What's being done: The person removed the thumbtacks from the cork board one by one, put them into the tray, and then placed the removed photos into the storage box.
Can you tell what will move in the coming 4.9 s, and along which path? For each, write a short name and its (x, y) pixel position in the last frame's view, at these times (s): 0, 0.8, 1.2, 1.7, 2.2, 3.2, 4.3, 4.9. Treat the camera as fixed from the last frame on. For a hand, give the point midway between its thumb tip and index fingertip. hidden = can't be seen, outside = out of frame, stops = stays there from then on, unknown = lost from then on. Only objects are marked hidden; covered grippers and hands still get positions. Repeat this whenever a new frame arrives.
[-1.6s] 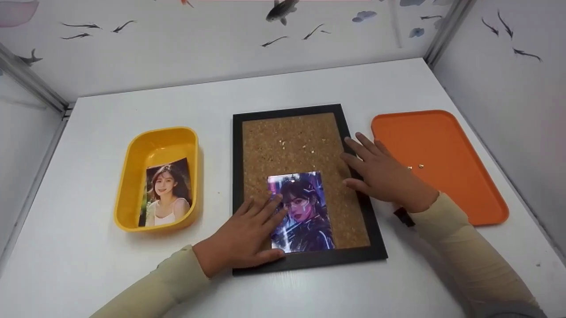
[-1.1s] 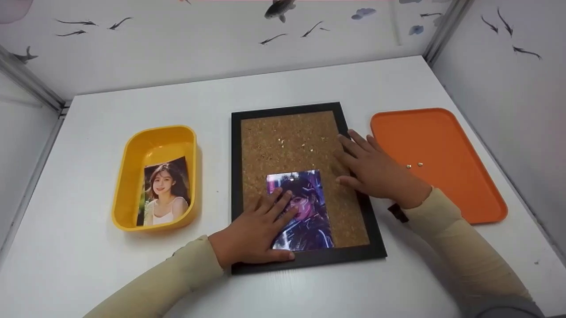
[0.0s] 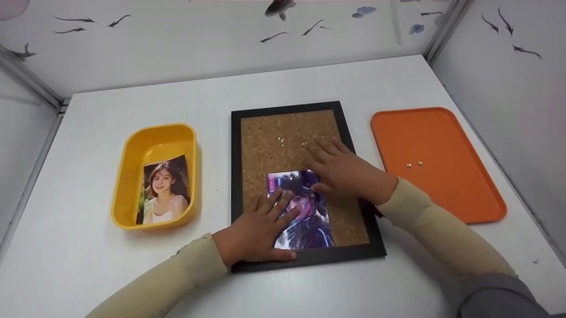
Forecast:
right hand: (311, 177) (293, 179) stops

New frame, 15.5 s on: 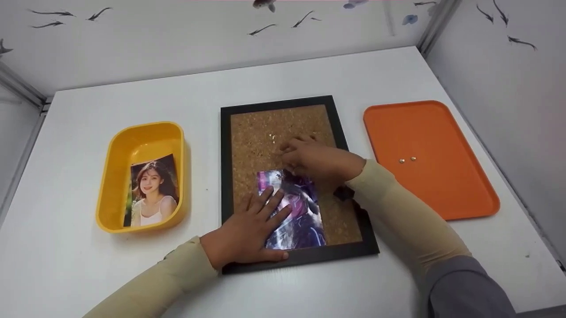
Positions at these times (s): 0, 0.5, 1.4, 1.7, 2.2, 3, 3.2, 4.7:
silver thumbtack: hidden hidden hidden hidden (346, 158) (376, 153) (389, 152) (418, 153)
right hand: (293, 173) (306, 172) (320, 165) (332, 167) (348, 167) (379, 160) (393, 159) (424, 155)

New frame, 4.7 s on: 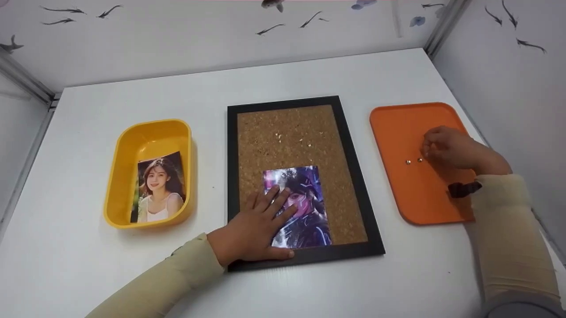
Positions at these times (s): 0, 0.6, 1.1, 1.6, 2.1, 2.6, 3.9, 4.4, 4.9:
right hand: (430, 157) (429, 159) (430, 161) (430, 160) (425, 158) (409, 156) (353, 172) (329, 172) (316, 179)

